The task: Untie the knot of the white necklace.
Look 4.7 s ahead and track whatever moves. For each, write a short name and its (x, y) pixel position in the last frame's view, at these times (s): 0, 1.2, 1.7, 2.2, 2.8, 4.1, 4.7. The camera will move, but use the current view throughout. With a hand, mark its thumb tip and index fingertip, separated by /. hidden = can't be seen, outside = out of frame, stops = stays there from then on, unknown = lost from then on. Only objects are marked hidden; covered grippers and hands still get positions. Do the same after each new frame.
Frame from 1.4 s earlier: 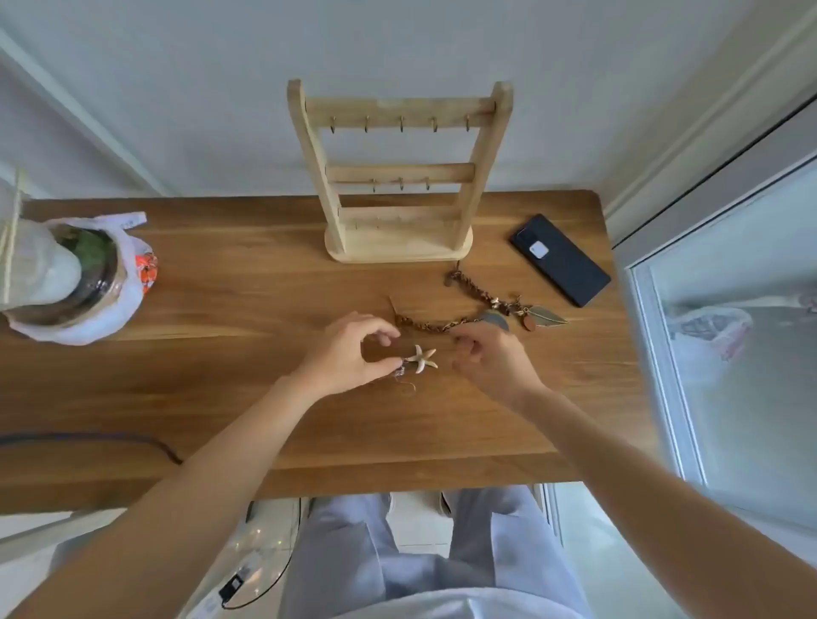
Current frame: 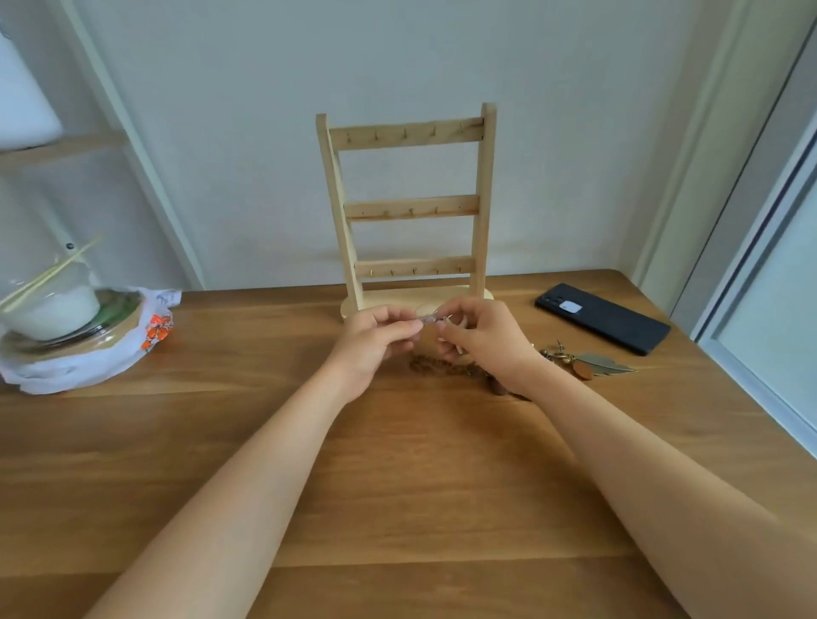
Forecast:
white necklace with starfish pendant: (437, 320) (447, 331) (436, 339) (459, 332) (444, 333) (445, 339) (448, 342)
left hand: (418, 327)/(419, 322) (420, 322)/(426, 326) (430, 337)/(434, 337) (427, 333)/(433, 339) (428, 331)/(431, 331) (418, 323)/(419, 326) (431, 337)/(431, 337)
right hand: (437, 326)/(437, 323) (447, 324)/(447, 334) (436, 333)/(435, 334) (455, 313)/(452, 324) (441, 329)/(440, 327) (453, 322)/(450, 323) (441, 322)/(440, 332)

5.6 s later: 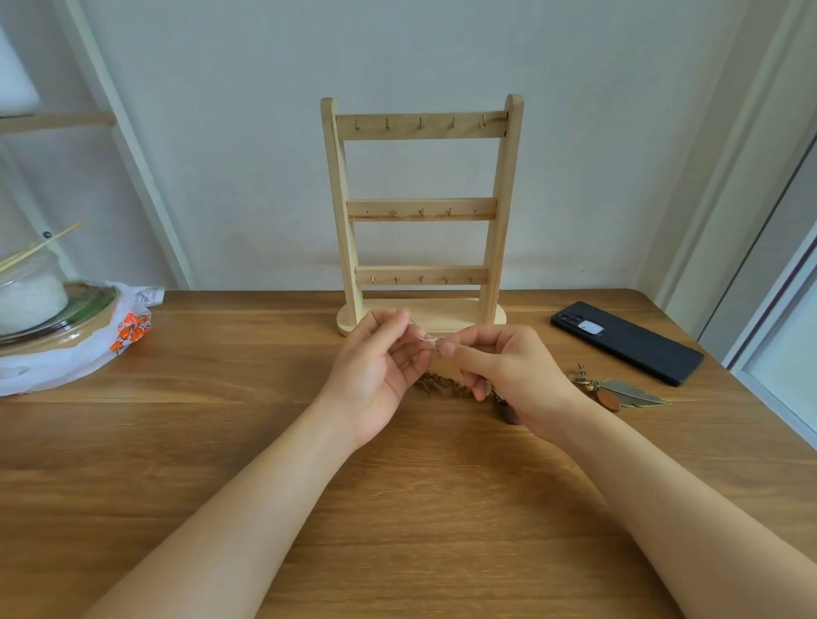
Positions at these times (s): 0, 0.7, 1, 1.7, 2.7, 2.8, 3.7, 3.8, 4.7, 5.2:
white necklace with starfish pendant: (434, 342) (442, 340) (436, 345) (447, 344) (446, 358) (445, 354) (444, 357) (444, 356) (450, 349) (438, 356)
left hand: (409, 313)/(408, 324) (432, 337)/(435, 330) (406, 315)/(406, 325) (427, 338)/(441, 342) (412, 308)/(400, 343) (403, 299)/(394, 335) (436, 357)/(441, 352) (434, 354)/(440, 354) (427, 356)/(439, 362) (405, 327)/(402, 318)

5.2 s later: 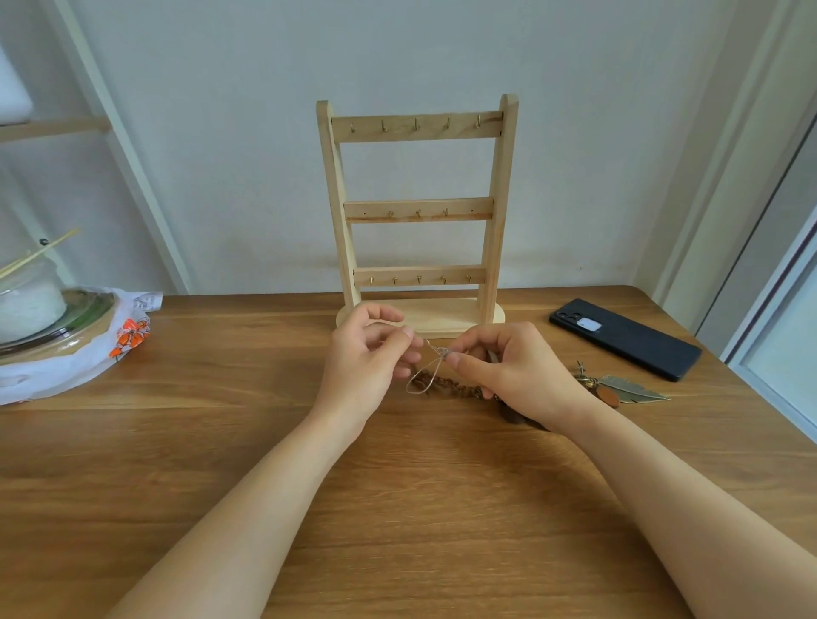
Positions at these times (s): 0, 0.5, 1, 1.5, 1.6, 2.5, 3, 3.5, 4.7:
white necklace with starfish pendant: (438, 356) (441, 359) (442, 351) (437, 332) (435, 342) (437, 341) (445, 338) (437, 349) (429, 359)
left hand: (404, 328)/(402, 320) (434, 355)/(436, 350) (421, 342)/(430, 353) (391, 325)/(386, 332) (400, 328)/(393, 335) (410, 316)/(417, 305) (410, 330)/(411, 291) (436, 354)/(437, 349) (428, 355)/(422, 351)
right hand: (448, 355)/(448, 360) (446, 361)/(440, 354) (456, 345)/(452, 348) (458, 339)/(457, 346) (457, 341)/(457, 347) (455, 346)/(454, 352) (462, 331)/(457, 345) (457, 340)/(451, 352) (437, 354)/(436, 359)

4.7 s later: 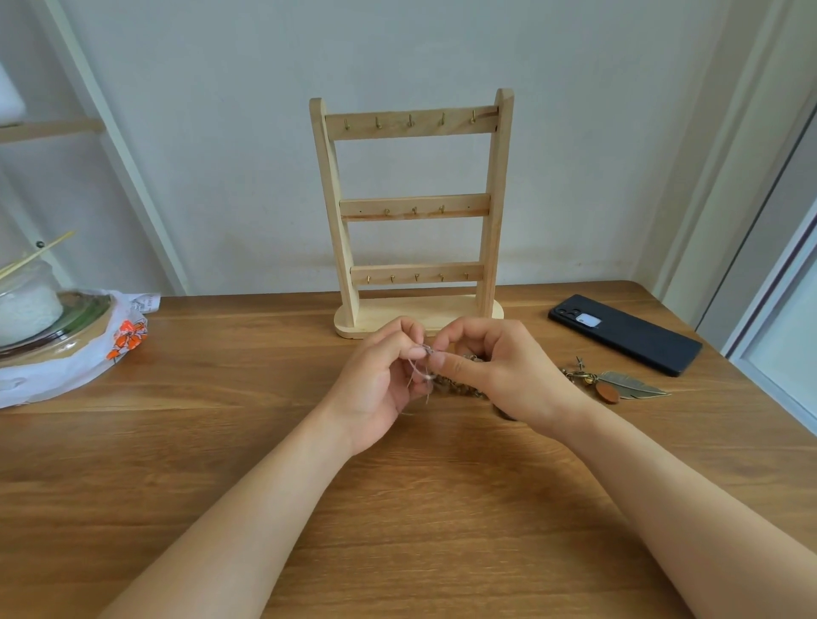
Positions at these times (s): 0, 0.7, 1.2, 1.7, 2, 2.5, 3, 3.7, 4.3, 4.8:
white necklace with starfish pendant: (426, 359) (438, 363) (444, 344) (439, 336) (435, 340) (436, 347) (442, 345) (451, 354) (432, 358) (443, 360)
left hand: (426, 355)/(420, 351) (431, 356)/(435, 359) (400, 349)/(397, 352) (391, 324)/(401, 315) (413, 335)/(427, 296) (416, 329)/(418, 339) (409, 327)/(383, 359) (437, 363)/(438, 362) (415, 347)/(421, 361) (434, 361)/(433, 380)
right hand: (435, 354)/(434, 359) (447, 351)/(449, 360) (463, 337)/(463, 348) (458, 336)/(454, 345) (447, 347)/(445, 353) (450, 344)/(450, 351) (459, 336)/(460, 344) (451, 348)/(455, 350) (443, 357)/(433, 350) (446, 356)/(445, 355)

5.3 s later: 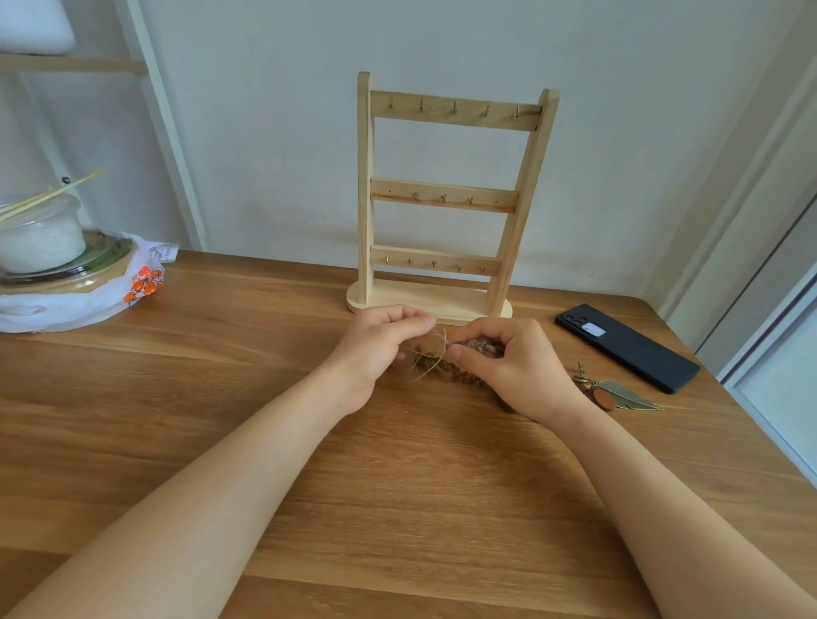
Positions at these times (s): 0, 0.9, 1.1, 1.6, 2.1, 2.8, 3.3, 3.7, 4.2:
white necklace with starfish pendant: (444, 346) (459, 324) (459, 329) (457, 337) (453, 348) (449, 351) (449, 341) stops
left hand: (434, 319)/(440, 327) (391, 296)/(390, 303) (398, 290)/(399, 287) (444, 338)/(449, 338) (447, 340)/(449, 338) (429, 340)/(430, 343) (437, 327)/(443, 328) (441, 329)/(447, 335) (393, 301)/(388, 304)
right hand: (451, 346)/(450, 345) (473, 323)/(472, 329) (468, 329)/(468, 333) (455, 341)/(454, 338) (455, 345)/(456, 355) (450, 351)/(451, 361) (460, 342)/(458, 351) (462, 337)/(458, 345) (466, 330)/(460, 336)

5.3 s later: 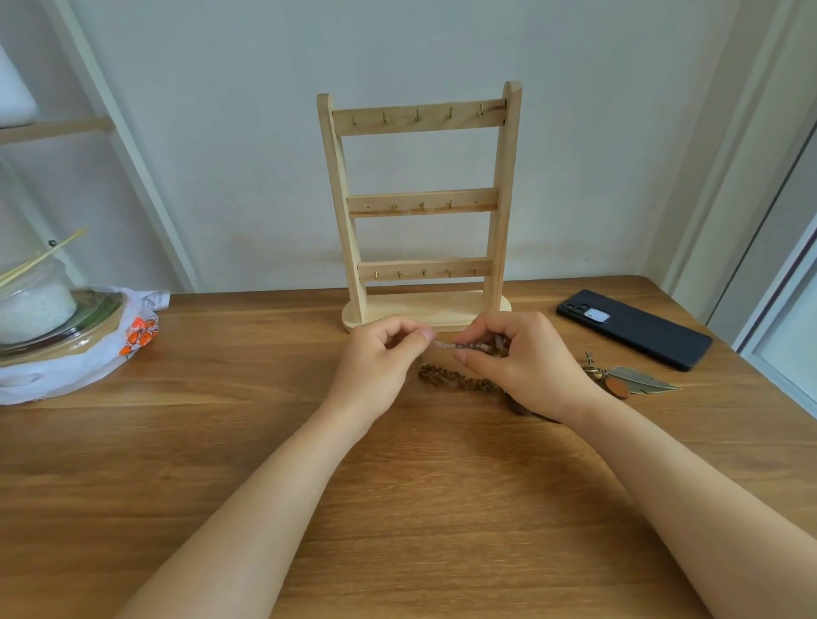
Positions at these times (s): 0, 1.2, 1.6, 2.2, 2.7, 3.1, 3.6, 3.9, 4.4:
white necklace with starfish pendant: (456, 345) (450, 351) (444, 352) (444, 358) (451, 355) (445, 352) (451, 344) (452, 350) (465, 328)
left hand: (424, 326)/(438, 338) (442, 352)/(447, 347) (437, 351)/(441, 353) (431, 352)/(437, 352) (445, 358)/(446, 354) (401, 325)/(403, 320) (437, 349)/(439, 344) (448, 360)/(446, 361) (430, 340)/(430, 357)
right hand: (459, 352)/(456, 346) (459, 346)/(457, 338) (455, 348)/(448, 341) (459, 353)/(453, 347) (454, 356)/(452, 352) (464, 345)/(461, 346) (461, 344)/(462, 346) (457, 349)/(456, 349) (491, 320)/(489, 322)

